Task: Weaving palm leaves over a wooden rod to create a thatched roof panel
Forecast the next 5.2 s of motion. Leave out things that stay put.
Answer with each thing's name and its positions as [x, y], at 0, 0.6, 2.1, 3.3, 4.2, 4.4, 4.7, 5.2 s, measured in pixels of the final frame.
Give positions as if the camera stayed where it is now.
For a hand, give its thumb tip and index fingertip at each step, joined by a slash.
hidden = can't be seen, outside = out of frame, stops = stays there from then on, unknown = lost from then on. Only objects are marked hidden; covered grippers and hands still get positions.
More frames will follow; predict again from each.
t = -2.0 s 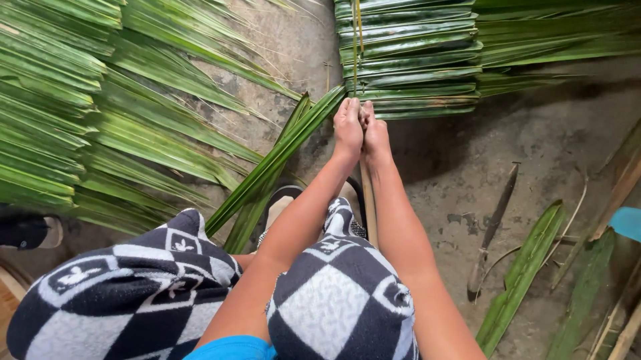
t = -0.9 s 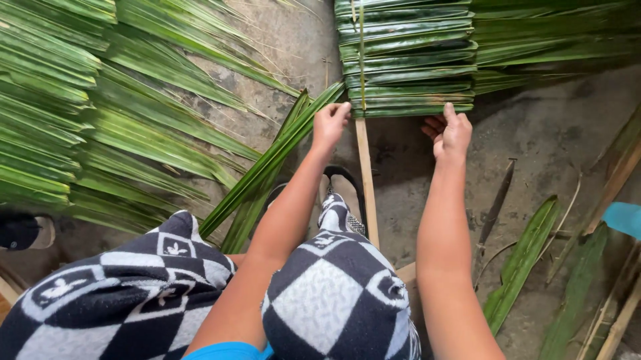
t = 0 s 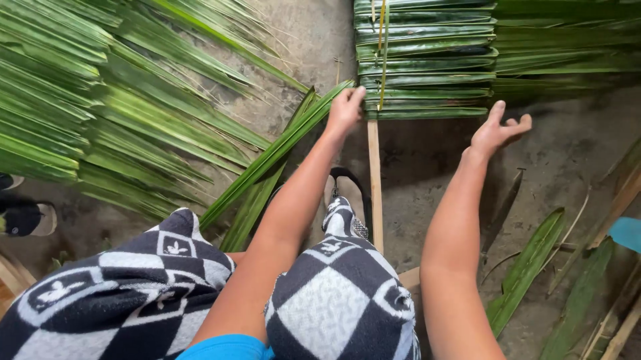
long green palm leaf: [280, 150] [278, 162] [340, 148] [345, 141] stops
left hand: [363, 91]/[363, 95] [281, 156]/[272, 150] [371, 150]/[367, 142] [369, 142]/[369, 133] [369, 143]/[368, 134] [367, 143]/[363, 130] [367, 165]/[358, 145] [380, 141]/[370, 136]
right hand: [499, 102]/[525, 114] [392, 144]/[397, 137] [400, 138]/[404, 143] [387, 134]/[385, 138] [379, 134]/[380, 140] [378, 133]/[380, 139] [375, 136]/[378, 140] [385, 134]/[384, 137]

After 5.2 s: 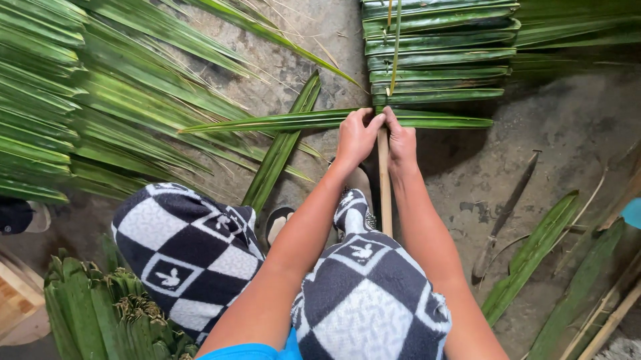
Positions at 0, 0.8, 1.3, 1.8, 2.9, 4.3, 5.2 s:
long green palm leaf: [346, 119] [448, 113] [452, 116] [441, 115] [432, 113] [430, 102] [430, 102]
palm thatch panel on wooden rod: [439, 54] [439, 54] [439, 54] [439, 54] [439, 54] [422, 64] [421, 65]
left hand: [385, 119]/[374, 113] [398, 112]/[395, 117] [385, 124]/[382, 125] [373, 123]/[373, 124] [362, 117]/[364, 121] [362, 111]/[364, 114] [363, 107]/[361, 105]
right hand: [389, 111]/[388, 115] [502, 110]/[506, 107] [402, 100]/[396, 119] [394, 102]/[388, 121] [390, 100]/[390, 111] [393, 100]/[386, 119] [396, 101]/[392, 118]

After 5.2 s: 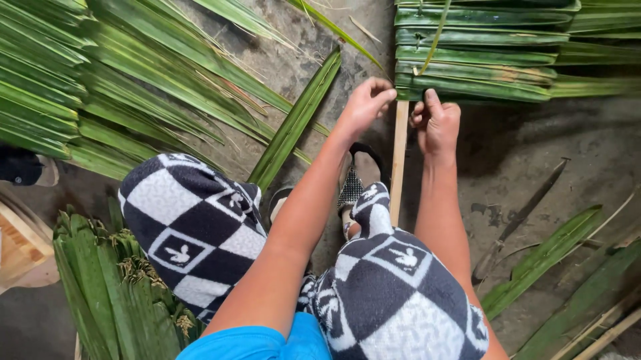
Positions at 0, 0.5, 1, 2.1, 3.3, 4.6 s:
long green palm leaf: [471, 92] [482, 96] [480, 99] [482, 92] [492, 91] [491, 90]
thin yellow-green binding strip: [439, 33] [439, 33] [459, 30] [426, 72] [445, 94] [463, 105]
palm thatch panel on wooden rod: [481, 50] [488, 54] [485, 51] [484, 41] [491, 36] [486, 35]
left hand: [396, 91]/[392, 89] [416, 73]/[408, 81] [420, 76]/[407, 88] [416, 67]/[401, 76] [422, 74]/[419, 70] [434, 78]/[424, 61]
right hand: [433, 88]/[425, 106] [437, 89]/[420, 106] [432, 80]/[425, 90] [428, 66]/[422, 74] [434, 65]/[427, 73] [438, 68]/[430, 68]

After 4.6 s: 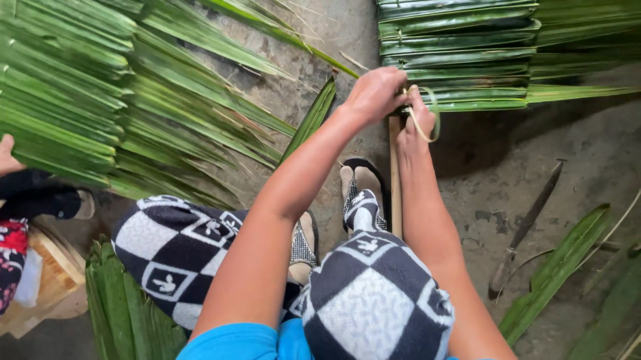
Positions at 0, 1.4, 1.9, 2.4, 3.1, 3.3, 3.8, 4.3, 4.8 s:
long green palm leaf: [464, 103] [473, 112] stops
long dark green palm leaf: [312, 118] [375, 179] [357, 133] [363, 132] [356, 135] [354, 135] [348, 134] [354, 134] [385, 136]
thin yellow-green binding strip: [425, 118] [445, 106] stops
palm thatch panel on wooden rod: [457, 55] [473, 79] stops
left hand: [409, 97]/[398, 82] [389, 185]/[382, 185] [399, 138]/[396, 124] [400, 136]/[399, 122] [395, 135]/[397, 124] [395, 134]/[394, 121] [408, 152]/[391, 131] [416, 133]/[407, 127] [423, 134]/[416, 132]
right hand: [416, 87]/[410, 88] [440, 170]/[448, 163] [478, 124]/[480, 132] [448, 121]/[443, 127] [409, 127]/[409, 133] [411, 126]/[411, 133] [411, 127]/[409, 128] [426, 125]/[419, 132] [460, 138]/[425, 140]

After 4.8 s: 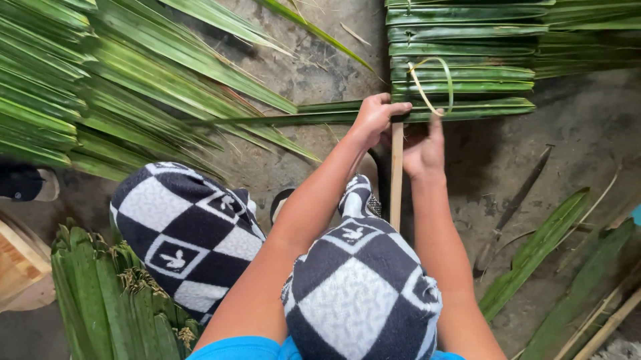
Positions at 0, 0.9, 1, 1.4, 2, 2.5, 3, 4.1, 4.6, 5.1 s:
long dark green palm leaf: [371, 111] [460, 109] [460, 109] [457, 115] [441, 131] [452, 118] [452, 119] [451, 98] [458, 99] [458, 99]
left hand: [409, 109]/[402, 108] [394, 96]/[393, 101] [395, 100]/[393, 105] [388, 122]/[385, 127] [375, 114]/[374, 118] [377, 105]/[377, 109] [378, 106]/[378, 109] [382, 103]/[381, 105] [378, 96]/[380, 98] [377, 91]/[378, 93]
right hand: [445, 110]/[411, 114] [423, 93]/[415, 105] [421, 94]/[413, 107] [419, 102]/[418, 108] [405, 116]/[410, 117] [410, 100]/[413, 101] [411, 100]/[412, 103] [413, 90]/[415, 93] [411, 91]/[419, 91] [413, 91]/[422, 87]

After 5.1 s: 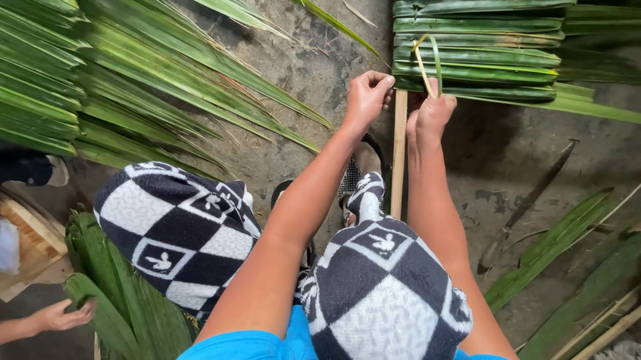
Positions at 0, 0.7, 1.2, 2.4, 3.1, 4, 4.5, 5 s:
thin yellow-green binding strip: [435, 54] [435, 54] [435, 54] [460, 58] [454, 57] [466, 59] [454, 63] [448, 65]
left hand: [390, 82]/[391, 84] [413, 72]/[407, 77] [420, 74]/[412, 83] [416, 67]/[404, 79] [405, 72]/[409, 65] [405, 75]/[415, 77] [413, 71]/[415, 78] [409, 77]/[406, 82]
right hand: [427, 81]/[436, 77] [440, 86]/[429, 90] [437, 93]/[430, 96] [426, 71]/[428, 61] [429, 74]/[430, 64] [429, 68]/[438, 65] [432, 74]/[436, 66] [433, 74]/[434, 66]

